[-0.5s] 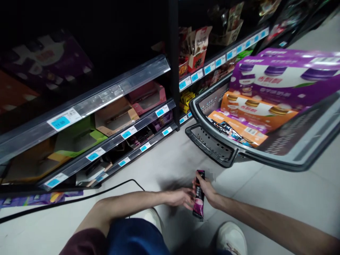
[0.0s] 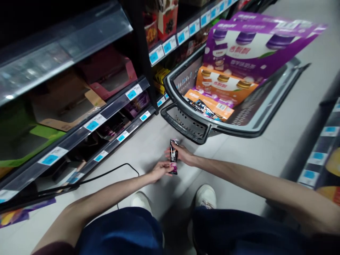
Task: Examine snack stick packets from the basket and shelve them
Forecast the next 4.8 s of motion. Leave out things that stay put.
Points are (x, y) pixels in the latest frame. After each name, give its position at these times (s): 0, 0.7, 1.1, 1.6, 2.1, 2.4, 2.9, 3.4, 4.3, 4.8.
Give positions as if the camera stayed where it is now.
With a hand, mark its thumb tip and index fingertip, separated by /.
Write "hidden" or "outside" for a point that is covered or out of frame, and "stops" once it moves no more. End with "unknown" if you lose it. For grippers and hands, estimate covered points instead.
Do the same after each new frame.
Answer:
left hand: (176, 168)/(176, 166) (173, 159)/(168, 158) (172, 159)/(167, 157) (171, 159)/(167, 159) (170, 156)/(168, 157) (170, 157)/(166, 158) (170, 155)/(167, 156) (169, 155)/(167, 156) (172, 159)/(168, 157) (174, 160)/(171, 158)
right hand: (171, 141)/(168, 149) (171, 157)/(170, 152) (171, 161)/(171, 157) (170, 159)/(172, 159) (169, 158)/(173, 158) (169, 156)/(171, 156) (170, 155)/(173, 155) (172, 158)/(173, 156) (171, 163)/(172, 161) (172, 164)/(176, 160)

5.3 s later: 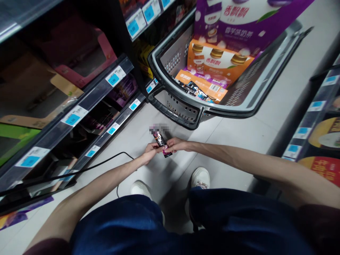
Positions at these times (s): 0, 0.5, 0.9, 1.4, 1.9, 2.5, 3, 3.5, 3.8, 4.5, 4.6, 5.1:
black and magenta snack stick packet: (161, 142) (161, 140) (160, 149) (165, 148) (166, 147) (162, 143) (165, 138) (168, 132) (163, 131) (165, 137) stops
left hand: (166, 148)/(165, 148) (165, 145)/(160, 143) (164, 142)/(163, 145) (165, 145)/(170, 148) (170, 154)/(170, 154) (167, 148)/(164, 143) (167, 151)/(166, 147) (156, 135)/(152, 132) (154, 133)/(151, 130) (161, 138)/(159, 135) (161, 138)/(159, 134) (153, 131)/(159, 133)
right hand: (164, 153)/(167, 150) (163, 151)/(167, 146) (156, 151)/(159, 153) (163, 138)/(165, 142) (162, 139)/(163, 141) (163, 146)/(165, 143) (165, 142)/(166, 137) (167, 133)/(166, 134) (172, 127)/(174, 127) (172, 138)/(171, 134) (171, 137)/(171, 134) (171, 134)/(170, 133)

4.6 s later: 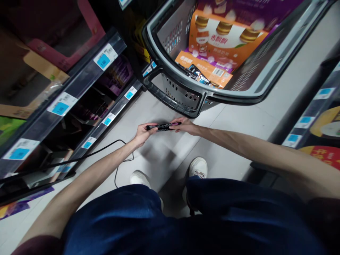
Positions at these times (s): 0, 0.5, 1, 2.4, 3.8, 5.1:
left hand: (159, 129)/(157, 125) (150, 121)/(156, 123) (148, 119)/(156, 123) (147, 118)/(157, 123) (149, 119)/(157, 124) (162, 137)/(162, 136)

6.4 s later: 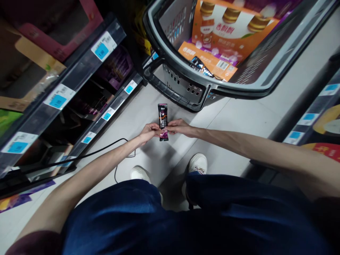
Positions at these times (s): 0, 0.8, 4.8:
black and magenta snack stick packet: (163, 122) (159, 130) hidden
right hand: (164, 129)/(165, 129) (160, 137)/(164, 137) (169, 141)/(169, 143)

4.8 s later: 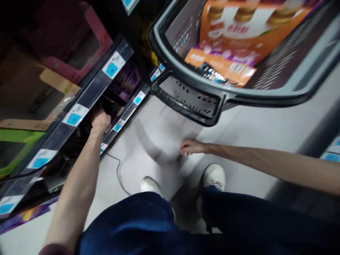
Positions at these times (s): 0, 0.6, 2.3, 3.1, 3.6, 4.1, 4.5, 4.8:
black and magenta snack stick packet: hidden hidden (205, 38) (173, 140) (180, 138) (180, 143) (178, 143) (179, 145)
right hand: (181, 151)/(181, 153) (177, 167)/(178, 166) (207, 56)/(209, 50) (168, 141)/(172, 139) (177, 144)/(179, 141) (180, 149)/(181, 146) (180, 151)/(178, 146) (180, 152)/(183, 149)

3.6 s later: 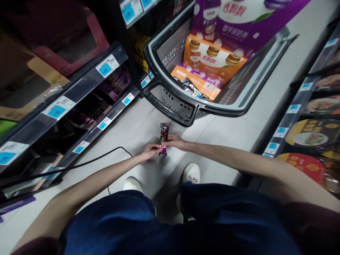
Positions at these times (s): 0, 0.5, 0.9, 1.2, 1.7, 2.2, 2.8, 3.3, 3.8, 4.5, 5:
black and magenta snack stick packet: (164, 139) (164, 143) (162, 143) (163, 145) (161, 147) (162, 150) (161, 148) (163, 148) (162, 147) (163, 144) (163, 143)
right hand: (161, 144)/(163, 142) (163, 148)/(164, 146) (164, 150)/(162, 146) (163, 151)/(166, 149) (160, 147)/(162, 148) (161, 143)/(166, 145) (161, 144)/(164, 143) (163, 148)/(167, 144) (163, 153)/(164, 148) (166, 149)/(166, 145) (165, 147)/(165, 144)

